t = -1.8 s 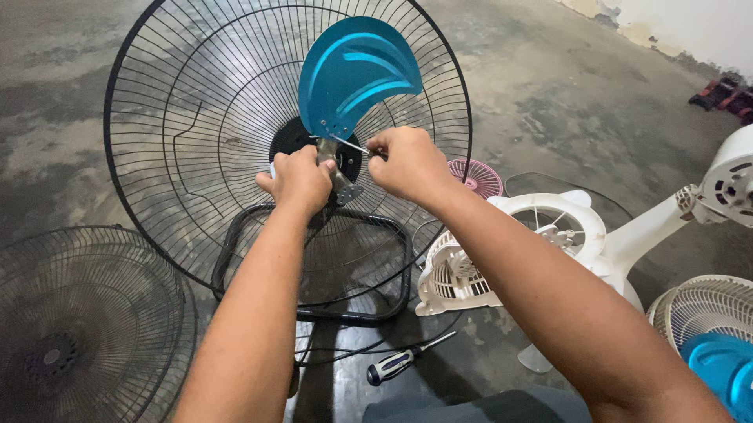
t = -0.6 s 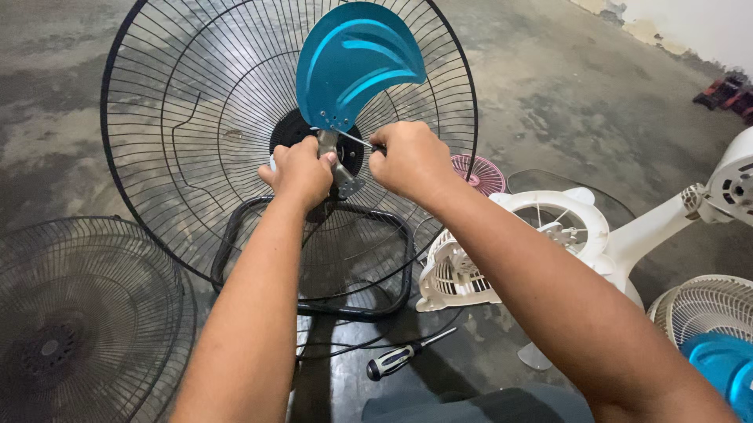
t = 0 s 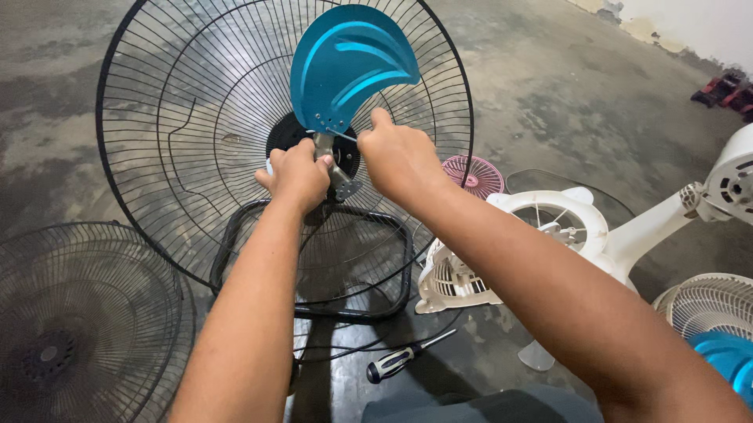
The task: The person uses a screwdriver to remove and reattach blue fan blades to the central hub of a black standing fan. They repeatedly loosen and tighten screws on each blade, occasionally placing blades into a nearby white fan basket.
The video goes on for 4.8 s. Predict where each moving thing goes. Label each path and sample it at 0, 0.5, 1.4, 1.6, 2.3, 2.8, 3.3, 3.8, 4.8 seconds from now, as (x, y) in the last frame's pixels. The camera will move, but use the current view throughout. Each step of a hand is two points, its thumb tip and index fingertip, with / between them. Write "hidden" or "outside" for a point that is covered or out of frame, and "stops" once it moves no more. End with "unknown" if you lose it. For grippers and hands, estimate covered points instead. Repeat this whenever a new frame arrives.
yellow and black screwdriver: (353, 141) (357, 141) (341, 137) (355, 138) (370, 146) (374, 148) (373, 152) (376, 151) (368, 152)
right hand: (379, 156)/(375, 153) (363, 153)/(370, 148) (353, 161)/(359, 160) (372, 160)/(378, 138) (388, 166)/(381, 147) (397, 160)/(381, 144) (388, 173)/(388, 150) (397, 168)/(381, 148) (384, 166)/(373, 145)

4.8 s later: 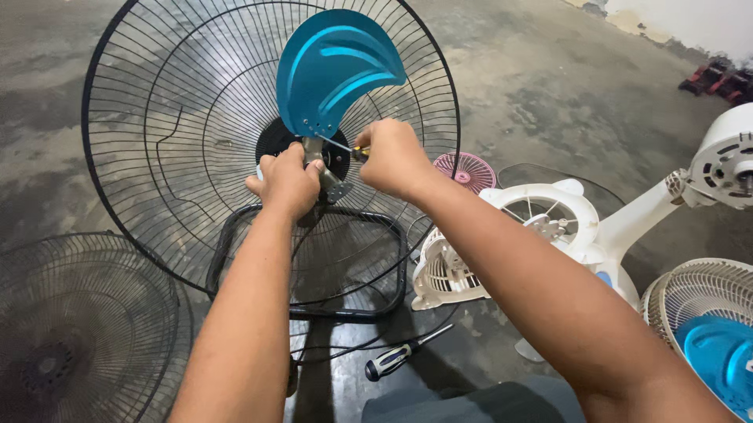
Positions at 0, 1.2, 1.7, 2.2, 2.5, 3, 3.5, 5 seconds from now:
yellow and black screwdriver: (354, 152) (360, 152) (344, 127) (333, 131) (323, 127) (319, 134) stops
right hand: (370, 165)/(359, 145) (377, 163)/(367, 148) (340, 145)/(355, 144) (321, 139)/(329, 143) (323, 143)/(329, 133) (320, 142)/(323, 131) stops

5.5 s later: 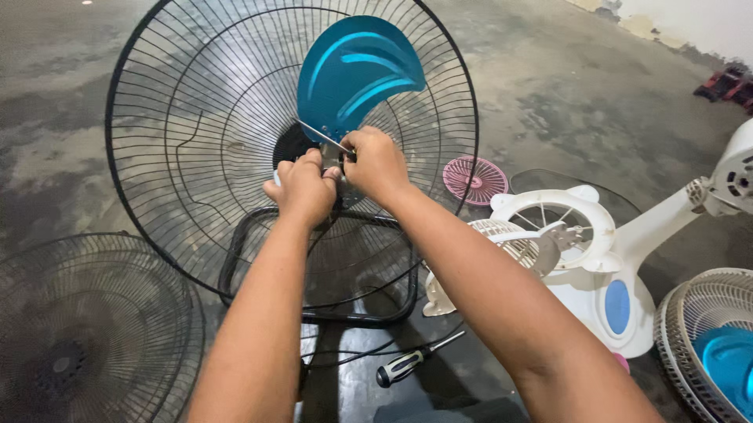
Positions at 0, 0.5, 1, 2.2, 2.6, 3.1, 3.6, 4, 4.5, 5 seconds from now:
yellow and black screwdriver: (345, 149) (368, 158) (393, 164) (594, 221) (637, 268) (644, 317) (630, 319) (622, 319) (626, 313) (614, 281)
left hand: (336, 172)/(325, 168) (333, 180)/(312, 142) (332, 188)/(306, 145) (533, 215)/(525, 173) (600, 257)/(598, 214) (638, 321)/(632, 278) (609, 319)/(611, 291) (606, 325)/(611, 291) (614, 323)/(604, 285) (596, 298)/(587, 259)
right hand: (346, 156)/(345, 148) (362, 161)/(368, 156) (386, 166)/(391, 160) (586, 225)/(590, 222) (627, 270)/(631, 271) (635, 317)/(639, 316) (620, 325)/(624, 321) (611, 322)/(616, 317) (618, 316)/(623, 313) (603, 284)/(607, 283)

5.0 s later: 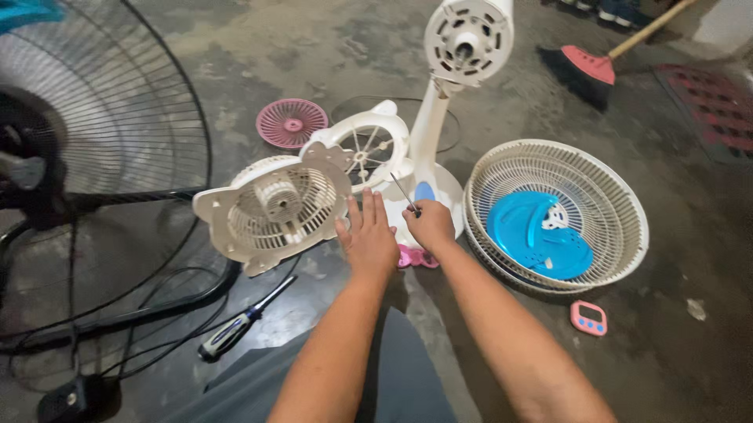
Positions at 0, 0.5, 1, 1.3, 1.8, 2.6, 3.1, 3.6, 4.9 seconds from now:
yellow and black screwdriver: (413, 207) (348, 191) (247, 195) (182, 194) (103, 175) (30, 140) (25, 140) (21, 141) (12, 135)
left hand: (392, 229)/(374, 193) (305, 214)/(280, 176) (149, 213)/(90, 173) (61, 203)/outside outside outside stops
right hand: (403, 213)/(410, 210) (335, 196)/(343, 192) (235, 206)/(243, 201) (168, 213)/(180, 197) (95, 190)/(101, 170) (26, 153)/(33, 141) (19, 151)/(30, 142) (20, 154)/(32, 144) (6, 140)/(27, 149)

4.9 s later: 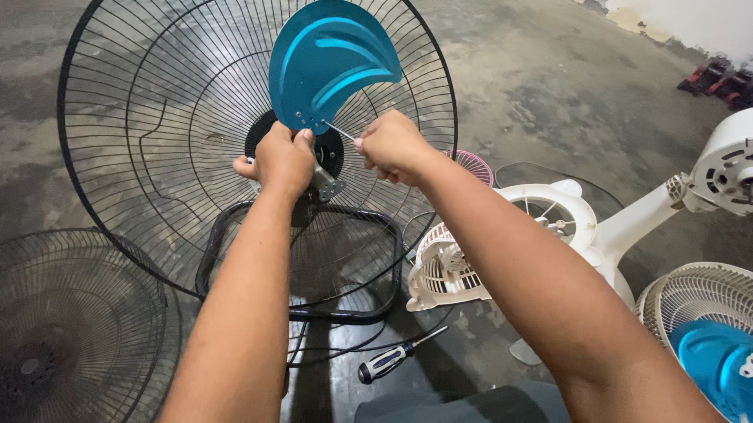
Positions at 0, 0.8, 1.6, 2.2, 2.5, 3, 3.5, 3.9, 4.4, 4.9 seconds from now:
yellow and black screwdriver: (354, 140) (354, 135) (358, 138) (373, 144) (375, 148) (366, 145) (368, 137) (369, 147) (367, 154) (361, 141)
right hand: (353, 144)/(354, 151) (380, 170)/(370, 143) (370, 143)/(359, 134) (382, 155)/(371, 140) (390, 172)/(382, 142) (374, 153)/(367, 139) (389, 148)/(374, 138) (379, 169)/(382, 156) (363, 150)/(364, 151) (389, 178)/(378, 152)

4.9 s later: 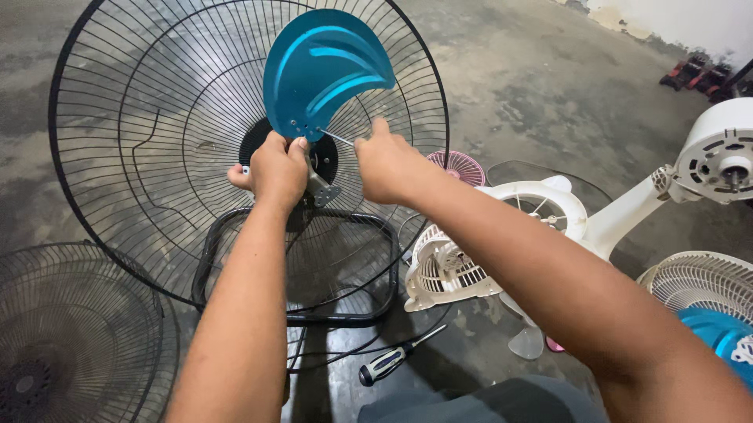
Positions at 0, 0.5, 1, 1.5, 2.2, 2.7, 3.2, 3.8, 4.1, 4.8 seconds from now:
yellow and black screwdriver: (351, 143) (365, 143) (362, 148) (358, 149) (350, 146) (366, 143) (356, 152) (362, 141) (349, 138) (343, 130)
right hand: (379, 179)/(367, 155) (378, 151)/(362, 137) (376, 168)/(366, 152) (370, 166)/(370, 157) (370, 165)/(350, 151) (385, 154)/(373, 145) (380, 173)/(361, 171) (344, 155)/(358, 153) (322, 133)/(330, 144) (321, 133)/(332, 128)

